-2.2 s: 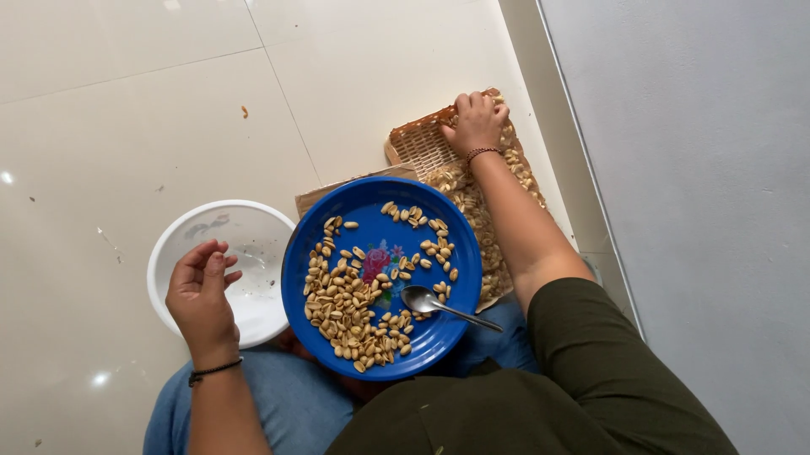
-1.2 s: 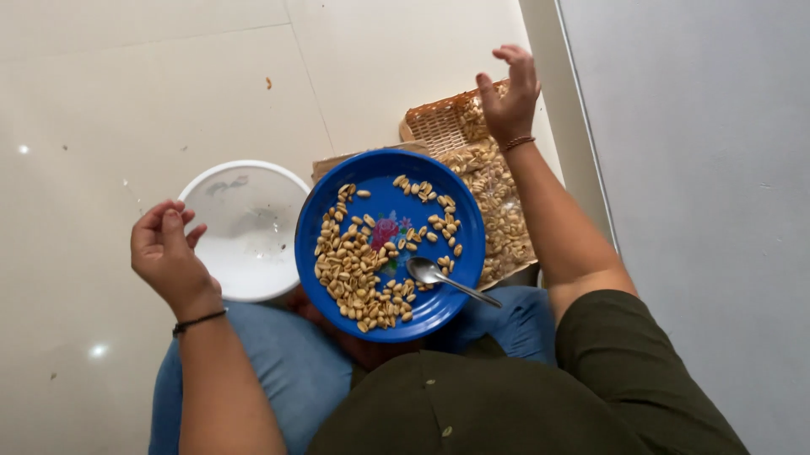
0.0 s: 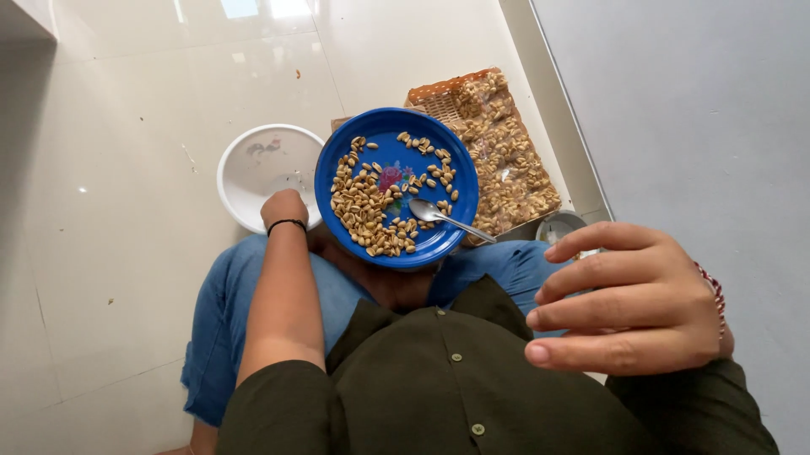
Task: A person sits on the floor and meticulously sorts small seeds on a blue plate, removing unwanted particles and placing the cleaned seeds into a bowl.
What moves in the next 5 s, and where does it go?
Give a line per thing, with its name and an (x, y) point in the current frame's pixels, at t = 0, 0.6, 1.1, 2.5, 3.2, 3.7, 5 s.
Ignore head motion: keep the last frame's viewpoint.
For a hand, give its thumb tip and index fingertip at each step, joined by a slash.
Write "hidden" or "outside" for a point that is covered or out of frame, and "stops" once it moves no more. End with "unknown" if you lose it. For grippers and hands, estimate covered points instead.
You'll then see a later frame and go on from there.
small clear plastic bag: hidden (250, 162) (372, 149) (408, 184) (403, 182) (400, 187) (398, 187)
left hand: (292, 205)/(294, 208) (248, 175)/(233, 156) (357, 157)/(354, 140) (400, 180)/(403, 189) (394, 175)/(400, 182) (390, 179)/(389, 183) (403, 201)/(404, 156)
right hand: (541, 363)/(533, 355) outside/(535, 449) (461, 158)/(445, 148) (419, 184)/(416, 179) (411, 172)/(408, 172) (408, 185)/(399, 167) (404, 183)/(396, 179)

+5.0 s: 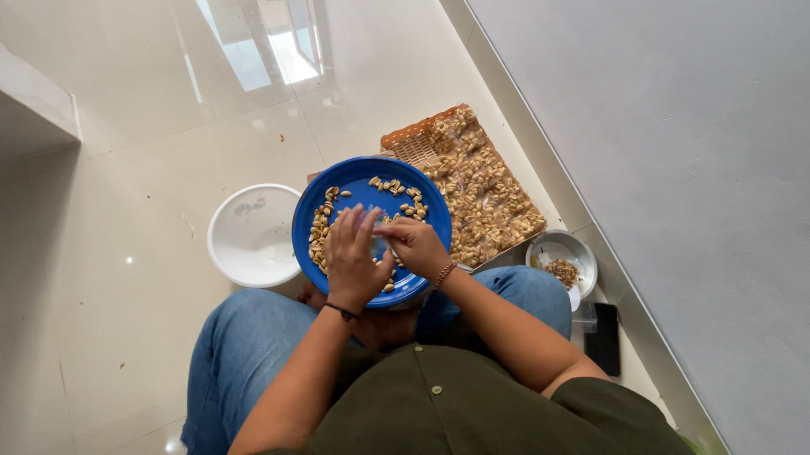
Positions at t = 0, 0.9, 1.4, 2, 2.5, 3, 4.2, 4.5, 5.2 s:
metal spoon: (400, 252) (400, 252) (423, 257) (361, 190) (392, 260) (407, 240) (382, 228) (390, 223) (420, 264)
small clear plastic bag: (378, 239) (363, 244) (335, 235) (321, 237) (322, 238) (353, 237) (366, 245) (363, 244) (354, 240)
left hand: (385, 251)/(378, 210) (372, 246)/(366, 237) (346, 231)/(334, 227) (334, 231)/(320, 224) (338, 231)/(320, 220) (360, 238)/(350, 228) (373, 238)/(370, 236) (371, 241)/(363, 237) (363, 240)/(353, 227)
right hand: (384, 234)/(375, 231) (403, 242)/(399, 232) (450, 269)/(454, 257) (392, 189)/(391, 192) (411, 254)/(406, 255) (440, 231)/(430, 231) (379, 230)/(375, 235) (400, 217)/(393, 220) (437, 254)/(428, 257)

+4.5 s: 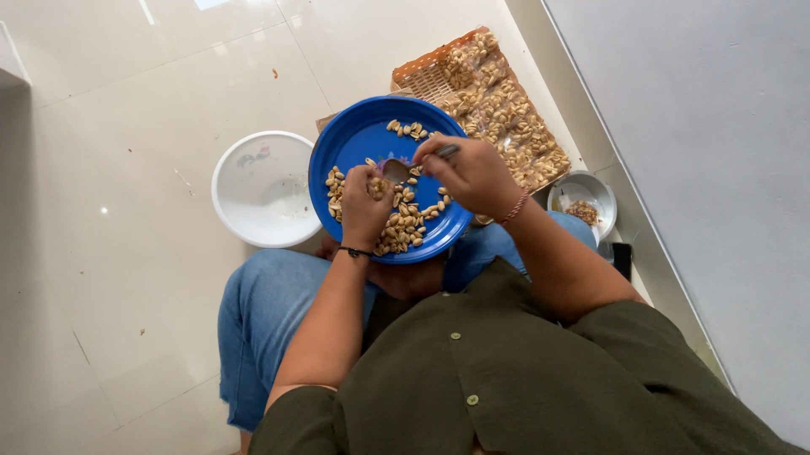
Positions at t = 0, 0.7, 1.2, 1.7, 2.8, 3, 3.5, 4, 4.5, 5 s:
metal spoon: (418, 162) (438, 206) (444, 164) (469, 183) (462, 188) stops
small clear plastic bag: (378, 187) (368, 183) (387, 187) (382, 178) (384, 187) (387, 192) (391, 192) (389, 186) (395, 184) (387, 184)
left hand: (387, 184)/(378, 180) (377, 183)/(366, 169) (391, 194)/(391, 176) (393, 185)/(388, 163) (376, 188)/(383, 179) (381, 182)/(386, 182) (384, 185)/(387, 187) (392, 194)/(390, 171) (392, 198)/(383, 179) (405, 197)/(371, 166)
right hand: (425, 156)/(416, 160) (454, 195)/(444, 199) (467, 159)/(457, 158) (492, 174)/(481, 171) (390, 189)/(391, 179) (388, 186)/(392, 181) (393, 178)/(396, 183) (393, 193)/(392, 167) (393, 193)/(394, 177) (391, 196)/(384, 172)

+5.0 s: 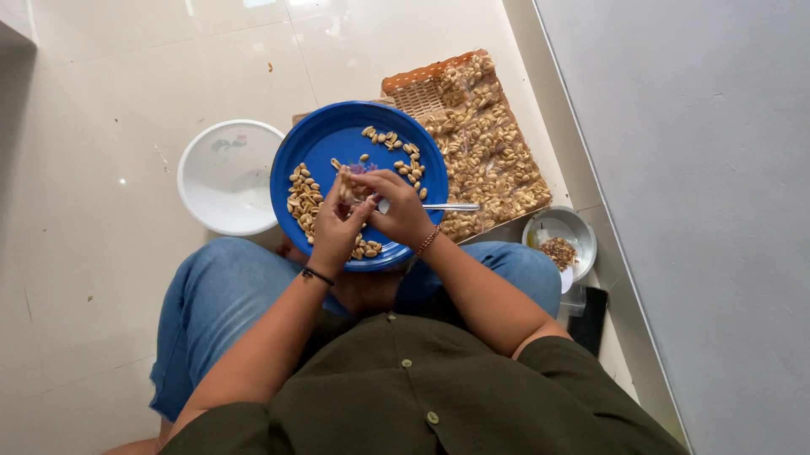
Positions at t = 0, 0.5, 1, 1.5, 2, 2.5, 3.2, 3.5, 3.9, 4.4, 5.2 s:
small clear plastic bag: (353, 190) (350, 192) (361, 198) (364, 206) (358, 200) (370, 186) (436, 114) (454, 70) (448, 90) (446, 87) (451, 106)
left hand: (371, 205)/(342, 169) (358, 197)/(352, 170) (349, 188)/(361, 180) (362, 194)/(370, 194) (371, 204)/(371, 181) (353, 189)/(361, 178) (340, 169)/(343, 153) (337, 166)/(339, 151) (334, 164)/(337, 151) (331, 162)/(334, 151) (253, 169)/(237, 155)
right hand: (355, 202)/(349, 176) (356, 204)/(361, 191) (351, 215)/(355, 204) (347, 222)/(355, 221) (352, 208)/(368, 223) (367, 189)/(365, 168) (451, 110)/(453, 111) (462, 71)/(468, 73) (449, 89)/(459, 92) (450, 86)/(465, 86) (496, 184)/(500, 183)

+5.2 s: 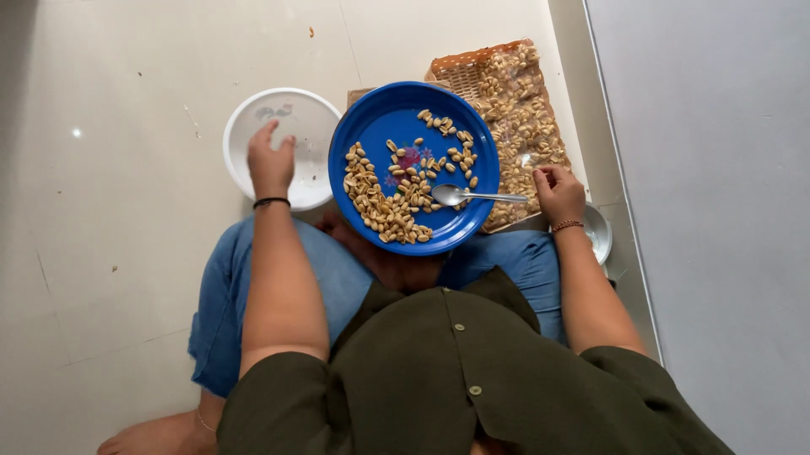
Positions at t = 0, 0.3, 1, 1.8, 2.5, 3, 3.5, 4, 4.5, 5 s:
small clear plastic bag: hidden hidden hidden (321, 188) (286, 130) (459, 163) (450, 181) (437, 178) (448, 193) (446, 211)
left hand: (292, 137)/(275, 122) (314, 173)/(310, 146) (318, 175)/(316, 160) (317, 183)/(322, 177) (273, 125)/(265, 125) (456, 181)/(453, 177) (434, 171)/(438, 165) (418, 165)/(419, 166) (443, 197)/(446, 165) (439, 224)/(458, 184)
right hand: (535, 172)/(538, 171) (533, 177)/(535, 177) (539, 178)/(540, 179) (540, 179)/(538, 180) (568, 166)/(567, 164) (451, 194)/(448, 190) (454, 198)/(452, 196) (454, 193)/(451, 194) (461, 188)/(463, 208) (450, 204)/(460, 223)

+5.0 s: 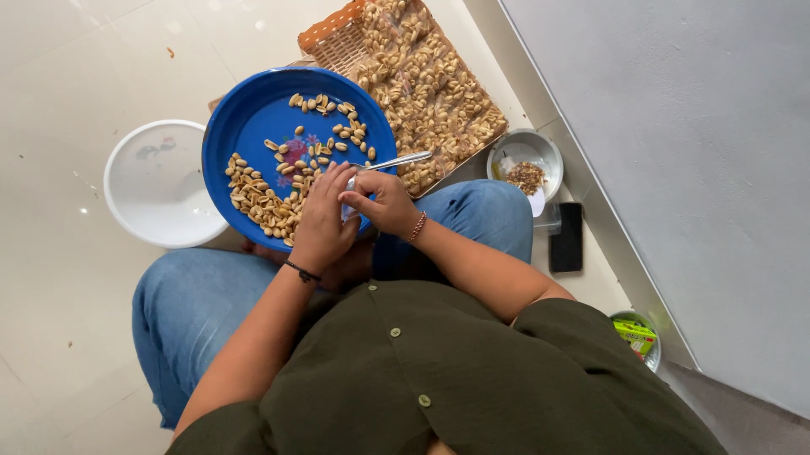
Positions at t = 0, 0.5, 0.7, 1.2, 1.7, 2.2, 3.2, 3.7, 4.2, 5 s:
metal spoon: (382, 164) (382, 164) (382, 164) (382, 164) (382, 164) (382, 164) (382, 164) (381, 168) (367, 154) (325, 171)
small clear plastic bag: (348, 200) (350, 198) (347, 196) (344, 195) (339, 191) (350, 205) (344, 201) (247, 178) (210, 166) (211, 166)
left hand: (353, 213)/(353, 168) (370, 212)/(348, 174) (373, 212)/(356, 193) (344, 206)/(342, 207) (340, 205)/(330, 216) (351, 207)/(345, 216) (345, 203)/(340, 197) (265, 161)/(242, 166) (221, 152)/(199, 162) (224, 149)/(207, 160)
right hand: (342, 194)/(363, 209) (348, 188)/(369, 206) (350, 186)/(368, 206) (346, 190)/(368, 206) (346, 200)/(338, 198) (352, 201)/(347, 199) (343, 213)/(342, 204) (390, 158)/(389, 137) (378, 152)/(386, 156) (343, 163)/(329, 169)

